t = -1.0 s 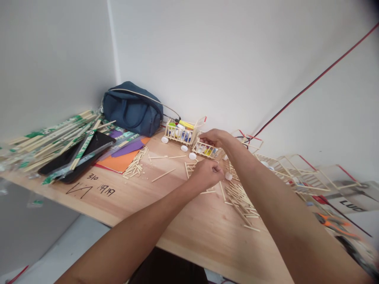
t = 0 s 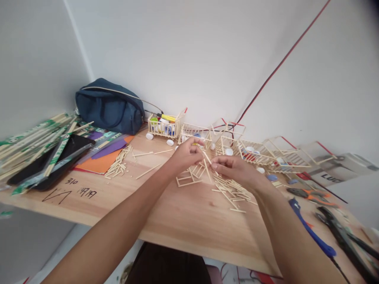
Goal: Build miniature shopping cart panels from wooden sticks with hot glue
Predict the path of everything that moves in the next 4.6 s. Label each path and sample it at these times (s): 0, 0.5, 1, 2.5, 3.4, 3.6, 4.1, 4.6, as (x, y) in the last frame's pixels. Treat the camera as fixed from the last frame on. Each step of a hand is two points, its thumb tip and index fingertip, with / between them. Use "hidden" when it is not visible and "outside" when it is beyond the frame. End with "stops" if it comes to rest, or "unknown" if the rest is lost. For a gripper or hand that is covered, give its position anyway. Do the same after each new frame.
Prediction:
short wooden stick: (207, 158) (211, 159) (212, 170) (211, 160) (212, 162) (211, 168) (218, 159) (217, 155)
thin wooden stick: (207, 168) (212, 164) (211, 172) (209, 161) (211, 165) (210, 167) (216, 158) (215, 156)
left hand: (203, 158)/(204, 147) (212, 159)/(209, 151) (216, 161)/(208, 165) (217, 155)/(210, 158) (214, 154)/(213, 152) (217, 160)/(208, 162) (213, 152)/(204, 153) (213, 150)/(206, 151)
right hand: (211, 166)/(211, 171) (211, 168)/(213, 174) (210, 170)/(213, 177) (209, 169)/(205, 177) (212, 171)/(208, 179) (212, 175)/(210, 183) (237, 152)/(218, 170) (226, 159)/(223, 170)

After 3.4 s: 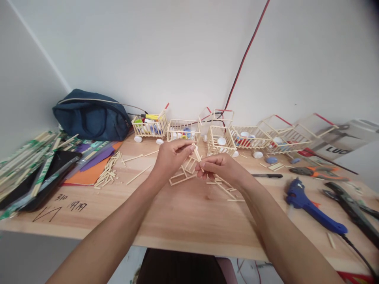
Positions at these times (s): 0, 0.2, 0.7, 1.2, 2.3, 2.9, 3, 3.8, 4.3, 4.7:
short wooden stick: (198, 155) (198, 162) (203, 151) (202, 148) (196, 152) (197, 156) (197, 157) (196, 153) (198, 149) (193, 155)
thin wooden stick: (197, 159) (197, 161) (201, 151) (200, 149) (193, 149) (194, 153) (194, 153) (195, 154) (196, 149) (191, 155)
left hand: (197, 147)/(198, 145) (200, 152)/(194, 156) (195, 145)/(190, 147) (195, 143)/(190, 145) (196, 144)/(195, 150) (201, 148)/(196, 156) (202, 151)/(198, 158) (206, 157)/(197, 165) (201, 149)/(199, 156) (200, 152)/(195, 159)
right hand: (199, 165)/(197, 174) (200, 169)/(200, 178) (222, 141)/(207, 163) (211, 150)/(212, 162) (200, 163)/(199, 164) (199, 167)/(200, 171) (199, 168)/(200, 174) (194, 170)/(197, 179) (191, 165)/(189, 174) (196, 161)/(187, 175)

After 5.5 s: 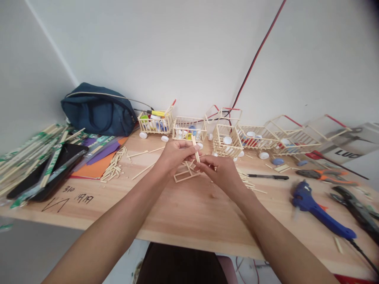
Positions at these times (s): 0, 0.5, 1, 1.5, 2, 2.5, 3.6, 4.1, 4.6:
short wooden stick: (197, 152) (199, 149) (203, 154) (212, 166) (219, 172) (219, 182) (219, 180) (219, 179) (216, 175)
thin wooden stick: (195, 151) (198, 149) (202, 156) (210, 168) (217, 174) (217, 183) (217, 181) (217, 180) (214, 176)
left hand: (206, 147)/(198, 153) (208, 149)/(203, 153) (213, 157)/(206, 161) (220, 171)/(214, 170) (230, 176)/(221, 172) (232, 185)/(222, 185) (229, 182)/(221, 183) (228, 181)/(220, 183) (225, 177)/(218, 179)
right hand: (197, 165)/(197, 171) (197, 161)/(195, 169) (197, 167)/(195, 175) (222, 200)/(216, 208) outside/(377, 244) (360, 222)/(366, 216) (296, 170)/(282, 164) (286, 168)/(278, 167) unknown

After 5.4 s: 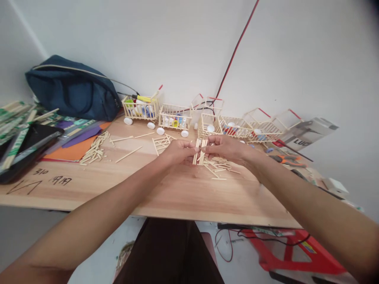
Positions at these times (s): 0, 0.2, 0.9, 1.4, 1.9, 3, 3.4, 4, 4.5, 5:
small bundle of short wooden sticks: (203, 152) (198, 154) (195, 155) (183, 154) (189, 150) (189, 149) (187, 152) (186, 147) (179, 143) (180, 143)
left hand: (207, 150)/(198, 153) (202, 150)/(197, 151) (172, 142)/(170, 141) (114, 137)/(114, 140) (196, 156)/(188, 165) (195, 154)/(192, 164) (195, 156)/(193, 167) (194, 154)/(192, 161) (190, 149)/(188, 155) (188, 149)/(187, 154)
right hand: (199, 153)/(204, 151) (196, 155)/(201, 151) (194, 155)/(198, 154) (183, 151)/(188, 151) (184, 152)/(189, 153) (188, 147)/(190, 155) (187, 150)/(188, 158) (192, 145)/(191, 155) (211, 130)/(213, 131) (211, 133)/(213, 133)

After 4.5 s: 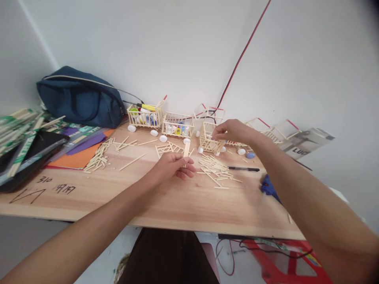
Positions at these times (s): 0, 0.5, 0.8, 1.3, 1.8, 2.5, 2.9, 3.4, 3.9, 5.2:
small bundle of short wooden sticks: (186, 154) (185, 153) (186, 152) (185, 151) (184, 151) (182, 149) (179, 146) (189, 152) (192, 151) (216, 152)
left hand: (195, 158)/(192, 164) (192, 158)/(191, 163) (193, 158)/(191, 163) (192, 158)/(191, 163) (191, 159)/(190, 164) (187, 157)/(188, 162) (185, 152)/(187, 157) (194, 158)/(190, 167) (197, 162)/(191, 169) (193, 159)/(190, 163)
right hand: (213, 139)/(216, 140) (214, 142)/(215, 141) (214, 140)/(216, 141) (174, 117)/(177, 120) (164, 122)/(167, 120) (167, 114)/(168, 115) (186, 143)/(190, 149) (187, 155)/(183, 159) (187, 153)/(194, 164) (213, 151)/(228, 159)

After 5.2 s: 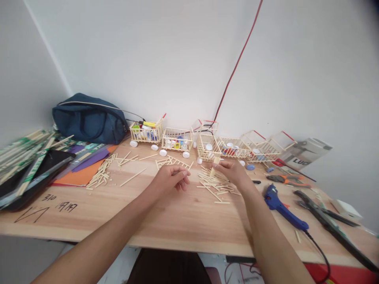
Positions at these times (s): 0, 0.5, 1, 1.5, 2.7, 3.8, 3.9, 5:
small bundle of short wooden sticks: (215, 166) hidden hidden hidden (196, 169) (191, 172) stops
left hand: (191, 174)/(189, 177) (180, 159)/(177, 164) (172, 157)/(169, 157) (158, 166)/(159, 161) (197, 181)/(194, 168) (197, 182)/(195, 175) (198, 182)/(196, 175) (200, 183)/(189, 179)
right hand: (212, 164)/(227, 172) (226, 170)/(227, 175) (224, 170)/(226, 175) (224, 171)/(224, 174) (192, 175)/(193, 177) (191, 174)/(193, 179) (191, 175)/(194, 179) (193, 174)/(196, 179)

